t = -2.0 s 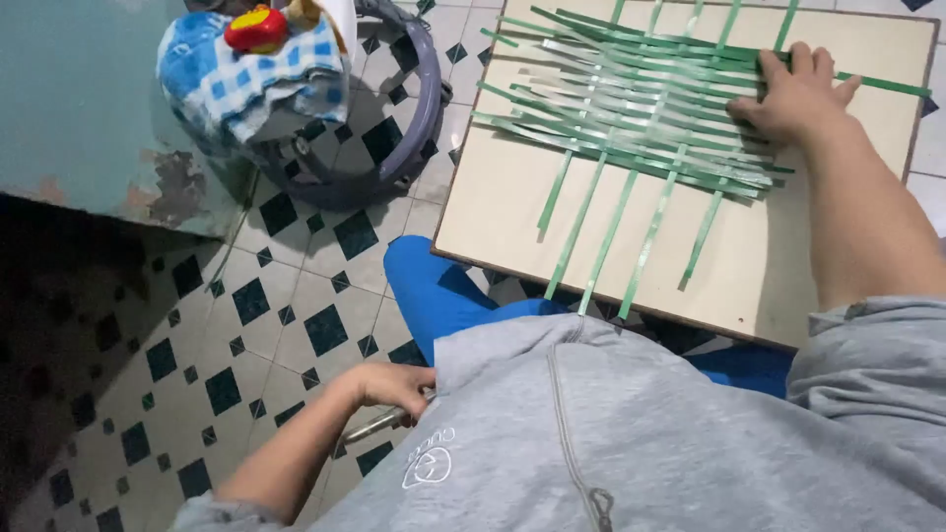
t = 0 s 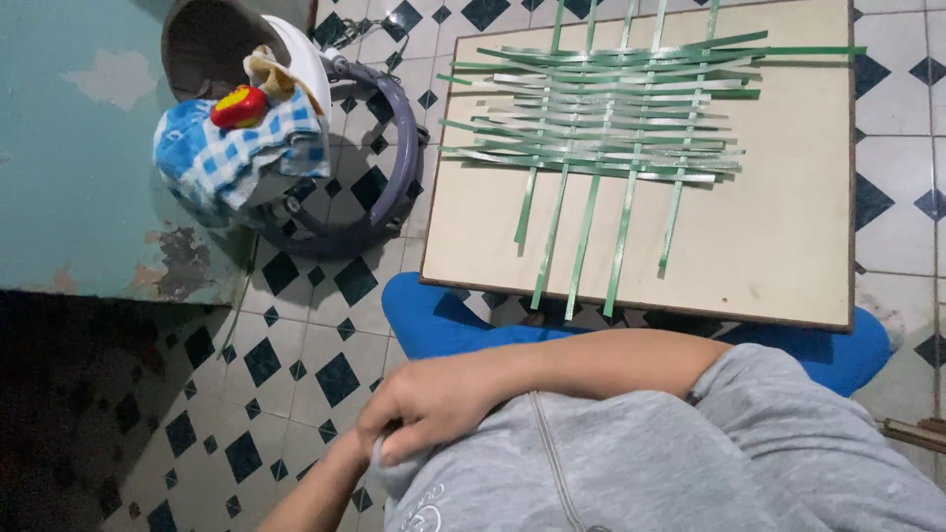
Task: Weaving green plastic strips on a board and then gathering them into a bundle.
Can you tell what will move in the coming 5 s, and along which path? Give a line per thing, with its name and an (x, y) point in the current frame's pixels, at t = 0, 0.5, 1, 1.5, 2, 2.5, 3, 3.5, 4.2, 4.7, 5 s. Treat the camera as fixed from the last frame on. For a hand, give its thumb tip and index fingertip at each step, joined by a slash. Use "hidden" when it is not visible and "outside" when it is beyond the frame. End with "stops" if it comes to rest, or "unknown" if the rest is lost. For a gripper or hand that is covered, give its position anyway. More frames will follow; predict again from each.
woven green plastic strips: (606, 115) (606, 115) (594, 114) (602, 120) (617, 120) (602, 148) (622, 191) (624, 172) (621, 176) (615, 177) (614, 185)
green plastic strip: (689, 148) (689, 148) (632, 122) (648, 136) (660, 171) (602, 221) (624, 282) (597, 257) (556, 217) (560, 240) (579, 241)
green plastic strip: (541, 121) (541, 121) (526, 112) (531, 121) (546, 114) (585, 89) (606, 139) (608, 116) (593, 105) (590, 112) (599, 114)
right hand: (385, 459)/(376, 462) (679, 58)/(677, 48) (694, 48)/(689, 50) (699, 59)/(712, 29) (727, 101)/(764, 67) (683, 226)/(706, 194) (697, 303)/(718, 271) (693, 192)/(701, 176) (647, 159)/(681, 109) (662, 180)/(695, 121) (663, 198)/(708, 149)

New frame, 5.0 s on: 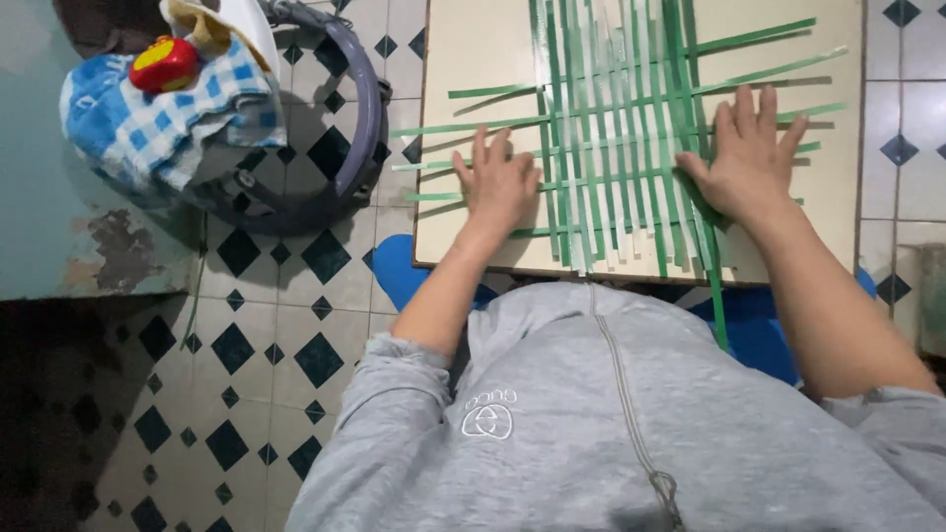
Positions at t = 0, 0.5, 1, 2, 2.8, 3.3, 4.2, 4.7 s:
woven green plastic strips: (618, 140) (620, 141) (622, 121) (619, 129) (614, 125) (623, 142) (627, 138) (634, 126)
green plastic strip: (628, 65) (632, 66) (640, 61) (622, 66) (615, 68) (617, 73) (643, 67) (659, 57)
left hand: (539, 171)/(537, 168) (553, 181)/(554, 173) (622, 159)/(606, 109) (691, 197)/(686, 139) (687, 197)/(679, 136) (582, 209)/(576, 176) (572, 176)/(554, 112) (591, 159)/(569, 100)
right hand: (677, 155)/(723, 99) (670, 162)/(714, 110) (626, 170)/(658, 109) (703, 126)/(703, 121) (702, 131)/(703, 123) (708, 140)/(715, 128) (662, 192)/(678, 125) (643, 182)/(662, 126)

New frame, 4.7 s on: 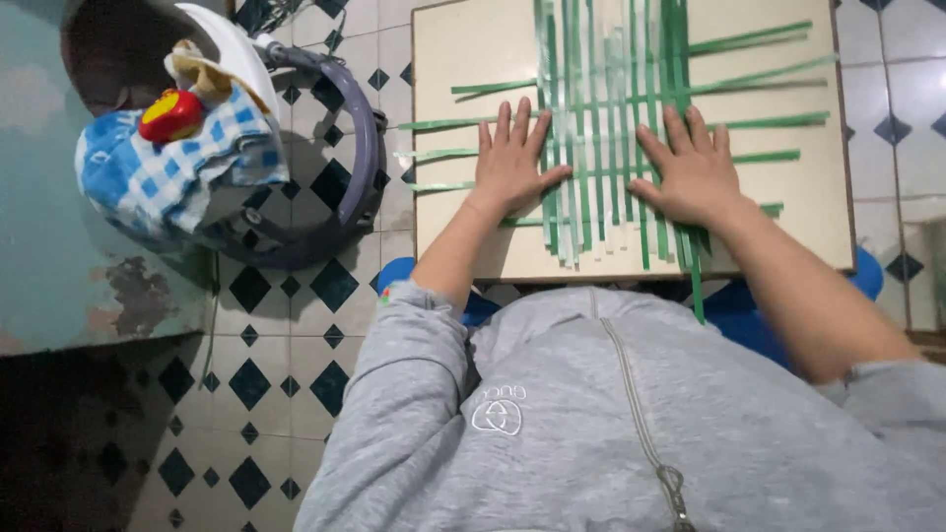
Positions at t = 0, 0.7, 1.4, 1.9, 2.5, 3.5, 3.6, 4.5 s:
woven green plastic strips: (612, 130) (620, 137) (618, 132) (619, 133) (617, 124) (618, 129) (616, 123) (616, 70)
green plastic strip: (621, 219) (624, 219) (624, 208) (629, 203) (632, 199) (630, 202) (627, 197) (620, 131)
left hand: (573, 165)/(548, 111) (543, 236)/(550, 146) (537, 223)/(552, 154) (541, 220)/(548, 149) (551, 156)/(538, 83) (535, 151)/(530, 91) (534, 147)/(531, 84) (587, 186)/(582, 136)
right hand: (626, 182)/(639, 128) (727, 222)/(685, 142) (726, 206)/(688, 146) (733, 195)/(700, 128) (703, 126)/(686, 52) (697, 112)/(691, 46) (696, 111)/(693, 41) (673, 149)/(682, 118)

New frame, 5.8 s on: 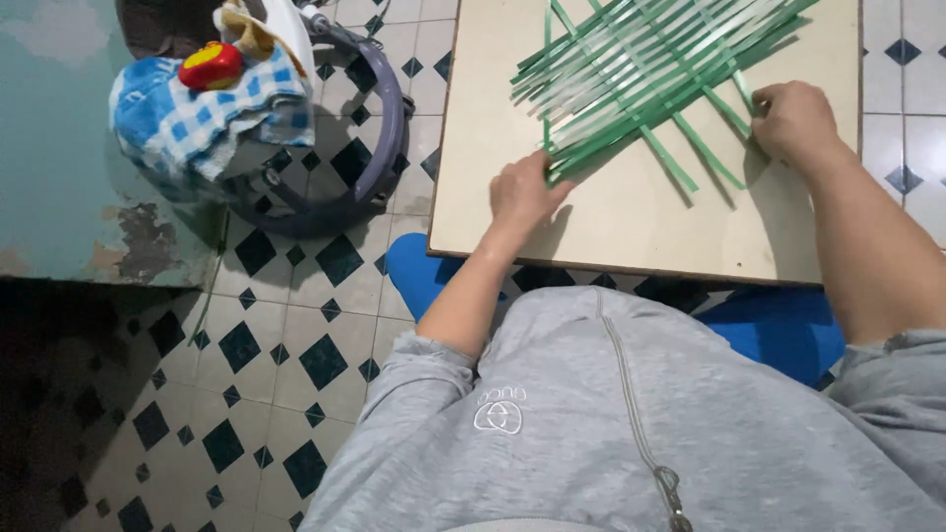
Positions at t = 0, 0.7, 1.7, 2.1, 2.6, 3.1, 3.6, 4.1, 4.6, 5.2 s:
woven green plastic strips: (650, 66) (645, 114) (646, 113) (641, 109) (636, 121) (638, 120) (638, 117) (648, 124) stops
green plastic strip: (547, 74) (534, 105) (559, 112) (562, 117) (558, 129) (559, 127) (566, 127) (566, 124) (567, 125) (561, 118)
green plastic strip: (717, 98) (713, 135) (718, 129) (718, 129) (718, 129) (718, 129) (718, 129) (718, 129) (718, 129) (710, 154)
left hand: (568, 184)/(546, 170) (479, 206)/(481, 201) (565, 239)/(572, 232) (565, 243)/(558, 233) (546, 186)/(538, 163) (546, 185)/(538, 174) (563, 179)/(554, 157) (572, 189)/(594, 95) (580, 169)/(613, 110) (597, 200)/(601, 150)
right hand: (764, 123)/(753, 103) (707, 157)/(717, 111) (685, 166)/(687, 107) (688, 169)/(688, 109) (695, 186)/(691, 94) (692, 188)/(693, 98) (691, 186)/(693, 97) (682, 194)/(690, 106) (708, 179)/(709, 100) (705, 221)/(712, 164)

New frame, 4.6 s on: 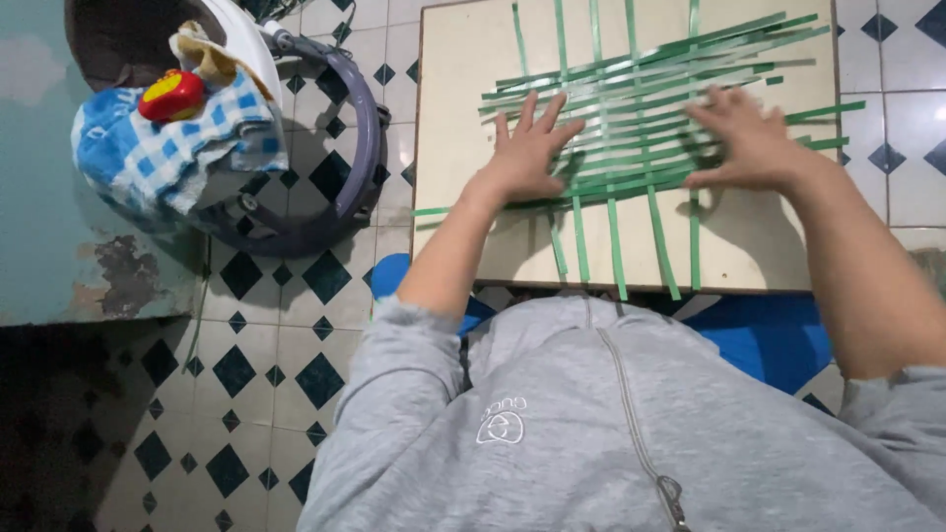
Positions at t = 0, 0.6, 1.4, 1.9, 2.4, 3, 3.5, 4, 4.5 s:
woven green plastic strips: (628, 130) (626, 136) (622, 135) (623, 137) (621, 141) (616, 137) (604, 126) stops
green plastic strip: (538, 140) (531, 132) (534, 122) (532, 132) (521, 124) stops
green plastic strip: (695, 148) (686, 161) (692, 151) (702, 134) (703, 132) (707, 142) (815, 118) hidden hidden
left hand: (554, 184)/(584, 121) (575, 213)/(576, 161) (661, 255)/(664, 190) (535, 241)/(526, 228) (556, 237)/(550, 225) (659, 252)/(657, 189) (639, 244)/(640, 183) (631, 221)/(622, 161) (612, 209)/(595, 155)
right hand: (685, 185)/(682, 104) (685, 228)/(690, 169) (621, 127)/(631, 61) (681, 244)/(688, 232) (627, 252)/(629, 235) (713, 223)/(729, 195) (815, 219)/(825, 185) (686, 212)/(688, 186) (676, 216)/(685, 191)

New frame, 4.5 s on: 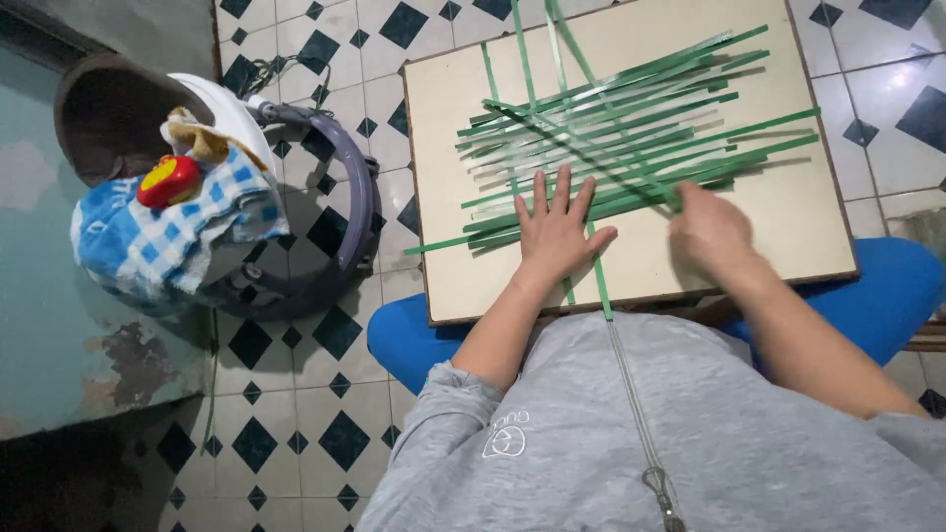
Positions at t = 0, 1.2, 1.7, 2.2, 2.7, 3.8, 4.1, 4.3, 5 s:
woven green plastic strips: (591, 151) (604, 158) (601, 159) (585, 157) (576, 175) (585, 153) (597, 150) (611, 149) (652, 148)
green plastic strip: (507, 155) (526, 154) (517, 164) (503, 153) (521, 174) (549, 144) (553, 155) (570, 159) (426, 299)
left hand: (618, 229)/(591, 180) (594, 241)/(594, 186) (580, 258)/(547, 195) (542, 248)/(517, 199) (542, 238)/(521, 207) (550, 211)/(526, 163) (581, 216)/(547, 163) (587, 229)/(550, 180) (386, 372)/(394, 338)

